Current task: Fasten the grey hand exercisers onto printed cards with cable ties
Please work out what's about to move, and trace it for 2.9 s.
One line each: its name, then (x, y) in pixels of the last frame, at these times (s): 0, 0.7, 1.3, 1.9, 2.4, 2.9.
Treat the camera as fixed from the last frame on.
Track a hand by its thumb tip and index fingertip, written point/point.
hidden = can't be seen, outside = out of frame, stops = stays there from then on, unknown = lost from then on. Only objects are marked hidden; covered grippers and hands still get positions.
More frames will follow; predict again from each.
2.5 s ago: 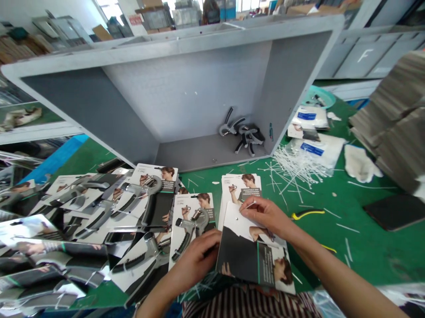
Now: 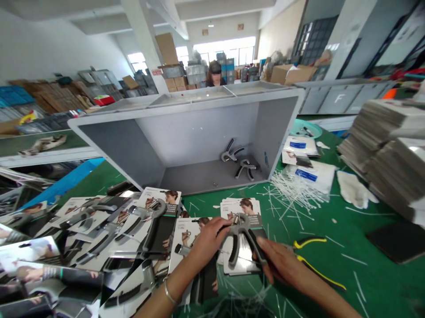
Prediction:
left hand: (231, 229)/(235, 227) (244, 226)/(247, 227) (242, 225)/(248, 225) (241, 227)/(247, 228) (239, 225)/(244, 224) (240, 226)/(244, 230)
right hand: (260, 236)/(259, 251) (246, 229)/(246, 232) (244, 236)/(246, 243) (242, 233)/(244, 238) (242, 236)/(244, 243) (241, 232)/(243, 237)

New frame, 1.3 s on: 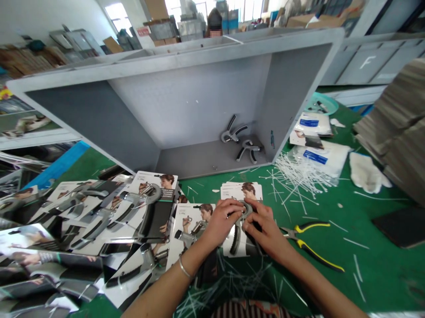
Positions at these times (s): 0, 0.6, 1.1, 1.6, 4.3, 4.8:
grey hand exerciser: (244, 225) (243, 224) (243, 226) (243, 226) (250, 211) (246, 222)
right hand: (244, 223)/(246, 228) (242, 219)/(244, 224) (242, 222)/(244, 229) (241, 218)/(243, 223) (246, 196)/(234, 195) (244, 231)/(245, 236)

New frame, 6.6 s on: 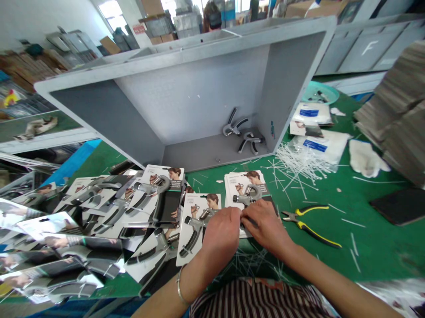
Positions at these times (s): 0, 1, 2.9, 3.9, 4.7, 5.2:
printed backing card: (251, 204) (251, 204) (244, 197) (247, 212) (243, 203) (246, 194)
grey hand exerciser: (249, 202) (250, 202) (241, 199) (248, 216) (245, 205) (243, 188)
yellow-handled cutting pliers: (309, 219) (309, 219) hidden (275, 235) (275, 225) (261, 247)
left hand: (233, 218)/(237, 217) (237, 219)/(238, 222) (233, 205)/(231, 194) (234, 211)/(234, 207) (227, 199)/(225, 196) (228, 197)/(225, 192)

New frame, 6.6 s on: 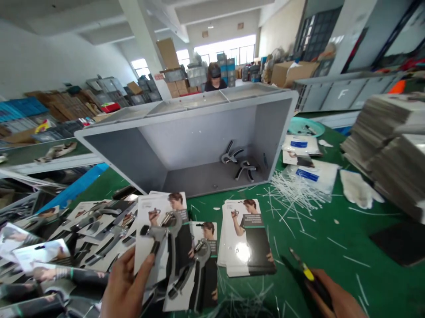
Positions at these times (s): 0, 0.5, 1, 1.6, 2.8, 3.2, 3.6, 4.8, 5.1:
printed backing card: (163, 240) (170, 253) stops
grey hand exerciser: (165, 238) hidden hidden (172, 252) stops
yellow-handled cutting pliers: (295, 262) (312, 254) stops
printed backing card: (247, 237) (247, 237) (239, 219) (240, 252) (236, 256) (236, 271) (242, 267) (238, 272) (235, 272)
white cable tie: hidden hidden hidden (258, 213) (242, 238) (245, 251) (246, 244) (243, 250) (243, 250)
left hand: (156, 252)/(143, 242) (224, 216)/(223, 216) (229, 211)/(219, 213) (229, 235)/(228, 227) (237, 254)/(236, 255) (225, 280)/(231, 263) (232, 282)/(243, 268) (227, 280)/(237, 268) (227, 277)/(234, 277)

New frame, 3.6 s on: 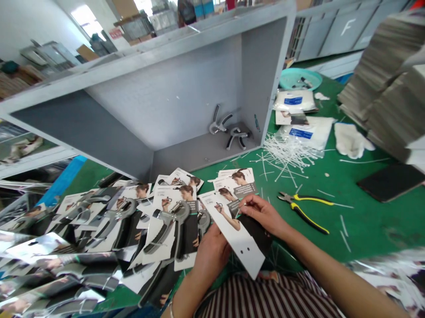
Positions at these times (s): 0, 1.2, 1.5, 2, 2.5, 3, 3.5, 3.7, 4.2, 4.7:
printed backing card: (238, 228) (234, 232) (232, 233) (229, 235) (225, 226) (244, 227) (248, 214) (253, 208) (240, 235) (261, 259)
white cable tie: (242, 208) (239, 213) (238, 213) (231, 219) hidden hidden hidden hidden hidden hidden
white cable tie: hidden hidden hidden hidden hidden hidden (263, 160) (269, 176) (255, 202) (251, 206)
left hand: (231, 240)/(240, 228) (226, 239)/(235, 228) (226, 237)/(233, 236) (220, 240)/(222, 245) (206, 221)/(210, 213) (230, 218)/(230, 212) (219, 210)/(219, 205) (224, 202)/(224, 201) (218, 207)/(222, 208) (226, 215)/(230, 220)
right hand: (242, 208)/(241, 207) (238, 211)/(238, 213) (236, 213)/(235, 215) (235, 217)/(231, 219) (232, 223)/(232, 227) (266, 180)/(265, 181) (266, 164)/(266, 165) (268, 170)/(269, 173) (240, 205)/(237, 203) (240, 217)/(242, 218)

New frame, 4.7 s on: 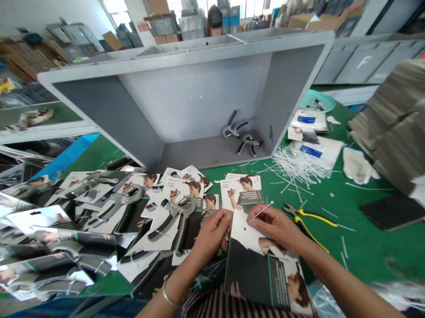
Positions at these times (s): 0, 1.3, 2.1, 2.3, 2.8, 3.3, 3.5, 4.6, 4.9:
printed backing card: (267, 265) (258, 268) (258, 270) (257, 270) (258, 272) (258, 275) (255, 259) (247, 214) (247, 214)
grey hand exerciser: (248, 143) (248, 143) (248, 143) (248, 143) (248, 143) (248, 143) (248, 143) (248, 142) (253, 184)
white cable tie: (262, 211) (244, 226) (243, 235) (243, 235) (244, 237) (242, 241) (245, 235) (245, 226) (245, 226)
left hand: (237, 216)/(239, 221) (227, 243)/(236, 239) (235, 247)/(240, 247) (235, 249)/(239, 249) (233, 249)/(238, 250) (220, 224)/(222, 223) (229, 217)/(228, 234) unknown
right hand: (250, 220)/(251, 222) (241, 229)/(240, 231) (240, 240)/(238, 236) (239, 241)/(237, 237) (239, 239)/(238, 237) (239, 245)/(239, 245) (243, 241)/(242, 241) (242, 143)/(245, 149) (272, 180)/(263, 190)

